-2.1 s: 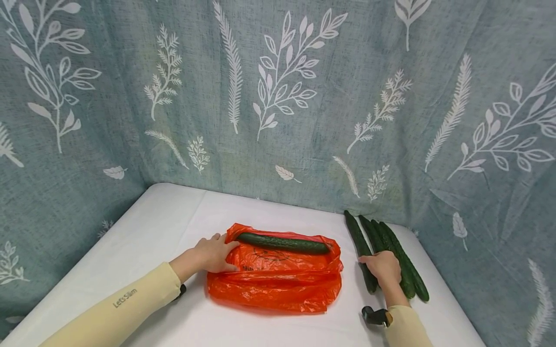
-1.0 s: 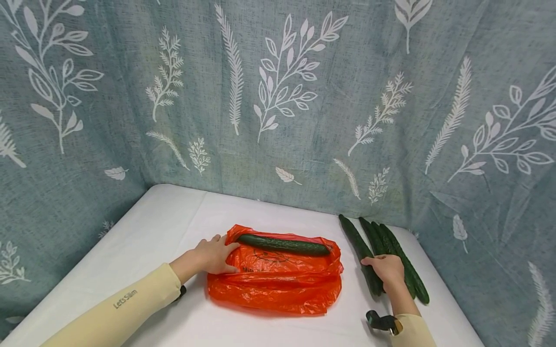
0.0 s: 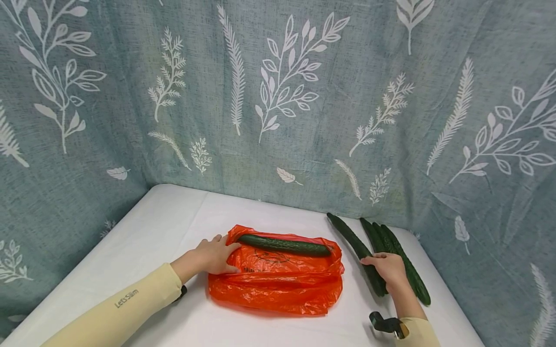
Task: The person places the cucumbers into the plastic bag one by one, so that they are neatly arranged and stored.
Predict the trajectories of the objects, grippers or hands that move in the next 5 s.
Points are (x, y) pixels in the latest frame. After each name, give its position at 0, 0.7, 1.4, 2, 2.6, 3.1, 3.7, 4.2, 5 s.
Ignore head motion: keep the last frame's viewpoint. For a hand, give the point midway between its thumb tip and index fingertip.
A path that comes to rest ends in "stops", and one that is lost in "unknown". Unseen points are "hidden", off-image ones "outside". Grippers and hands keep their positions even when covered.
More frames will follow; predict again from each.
long green cucumber: (361, 251) (354, 246) (343, 246) (325, 243) (304, 245) (291, 247) (284, 247) (281, 249) (280, 254)
right hand: (369, 254) (366, 251) (355, 250) (343, 247) (325, 246) (314, 248) (305, 247) (303, 250) (302, 253)

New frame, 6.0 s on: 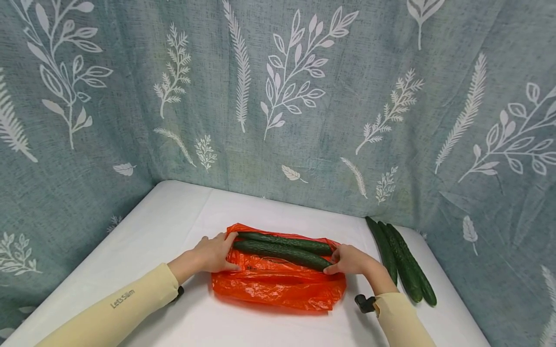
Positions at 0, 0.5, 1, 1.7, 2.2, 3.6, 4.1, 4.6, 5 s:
right hand: (333, 266) (336, 266) (337, 265) (337, 265) (339, 261) (374, 247) (384, 249) (390, 254) (393, 256)

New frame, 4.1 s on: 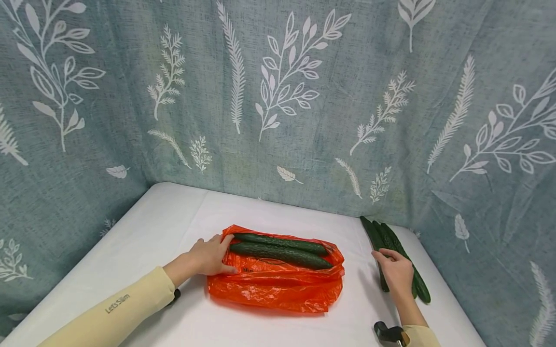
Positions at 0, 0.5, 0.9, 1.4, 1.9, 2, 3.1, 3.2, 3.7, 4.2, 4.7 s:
right hand: (379, 249) (385, 252) (387, 255) (389, 260) (387, 261) (388, 261) (385, 264) stops

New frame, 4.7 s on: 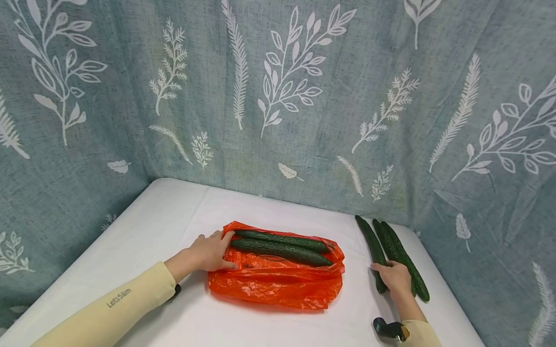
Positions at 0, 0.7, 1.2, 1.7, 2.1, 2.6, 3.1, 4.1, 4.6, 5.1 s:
slender curved green cucumber: (376, 251) (377, 251) (376, 251) (376, 251) (376, 250) (375, 248) (374, 245) (357, 236) (345, 232) (328, 231)
right hand: (383, 261) (384, 262) (383, 262) (384, 262) (384, 261) (384, 257) (383, 253) (369, 244) (359, 241) (346, 238)

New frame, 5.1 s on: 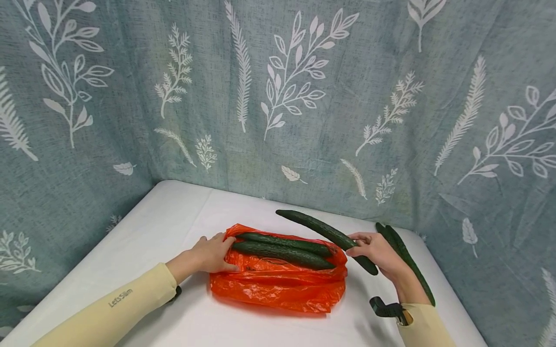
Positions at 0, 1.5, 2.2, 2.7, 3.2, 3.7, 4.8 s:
slender curved green cucumber: (331, 234) (288, 251) (280, 253) (279, 259) stops
right hand: (349, 242) (312, 252) (302, 254) (300, 261) (307, 266) (320, 273) (329, 279)

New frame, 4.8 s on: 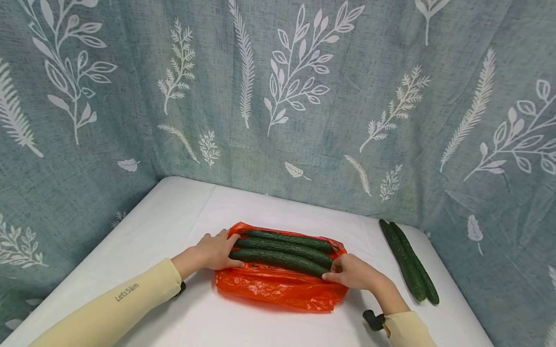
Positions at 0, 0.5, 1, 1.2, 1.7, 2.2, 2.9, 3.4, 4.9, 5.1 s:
right hand: (332, 275) (337, 271) (339, 267) (338, 267) (337, 265) (343, 257) (380, 244) (398, 248) (408, 263) (404, 263)

